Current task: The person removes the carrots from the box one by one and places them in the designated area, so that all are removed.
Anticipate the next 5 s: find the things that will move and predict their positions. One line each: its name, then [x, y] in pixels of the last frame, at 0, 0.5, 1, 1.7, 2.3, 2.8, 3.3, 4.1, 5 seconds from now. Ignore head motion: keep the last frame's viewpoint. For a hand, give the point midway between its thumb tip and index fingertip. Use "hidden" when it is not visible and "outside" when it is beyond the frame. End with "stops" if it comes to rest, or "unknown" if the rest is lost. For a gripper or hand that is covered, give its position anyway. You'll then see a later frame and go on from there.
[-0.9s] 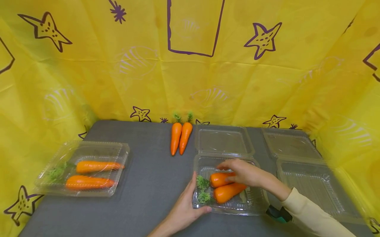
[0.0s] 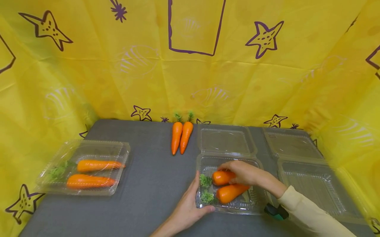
orange toy carrot: [227, 177] [228, 176] [228, 176] [231, 169] [228, 138] [216, 126] [202, 126] [197, 133] [196, 135]
right hand: [222, 178] [225, 177] [226, 177] [230, 170] [228, 140] [215, 122] [201, 120] [195, 126] [195, 125]

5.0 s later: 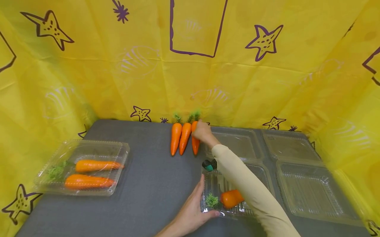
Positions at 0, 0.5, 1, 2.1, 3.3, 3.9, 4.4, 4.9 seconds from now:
orange toy carrot: [235, 197] [235, 197] [235, 197] [235, 197] [235, 197] [246, 194] [249, 189] [249, 186]
open clear plastic clamshell box: [237, 184] [238, 184] [240, 184] [243, 184] [244, 181] stops
right hand: [195, 126] [194, 128] [192, 132] [197, 137] [234, 188] [239, 198] [242, 192] [244, 189]

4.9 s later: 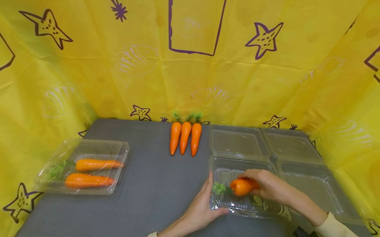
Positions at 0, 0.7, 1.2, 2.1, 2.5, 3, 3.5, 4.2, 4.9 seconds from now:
orange toy carrot: [246, 186] [246, 153] [235, 141] [209, 131] [206, 134] [206, 134] [206, 136] [206, 139] [207, 139]
right hand: [243, 188] [242, 151] [233, 131] [208, 122] [205, 124] [205, 123] [204, 123] [202, 133] [203, 129]

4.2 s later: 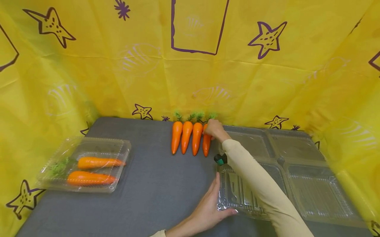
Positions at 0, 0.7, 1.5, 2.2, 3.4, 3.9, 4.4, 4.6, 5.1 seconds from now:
left hand: [226, 191] [227, 191] [204, 173] [167, 160] [77, 151] [41, 158] [29, 166] [31, 167] [41, 169]
right hand: [203, 133] [204, 129] [192, 115] [164, 116] [133, 129] [125, 135] [118, 154] [112, 164] [103, 179]

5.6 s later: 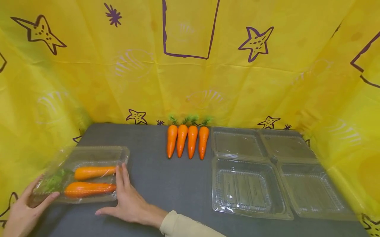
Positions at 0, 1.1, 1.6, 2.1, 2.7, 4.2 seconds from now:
clear clamshell box with two carrots: [84, 174] [111, 175] [118, 178] [131, 181] [152, 191] [167, 185]
left hand: [41, 184] [75, 187] [85, 193] [99, 195] [122, 201] [139, 191]
right hand: [102, 190] [129, 184] [138, 185] [151, 189] [174, 202] [192, 198]

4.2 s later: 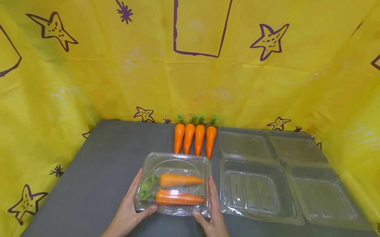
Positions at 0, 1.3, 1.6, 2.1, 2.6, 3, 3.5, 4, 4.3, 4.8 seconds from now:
right hand: [199, 198] [204, 202] [205, 204] [201, 203] [204, 194] [206, 183] [208, 174] [208, 167] [208, 164] [207, 162]

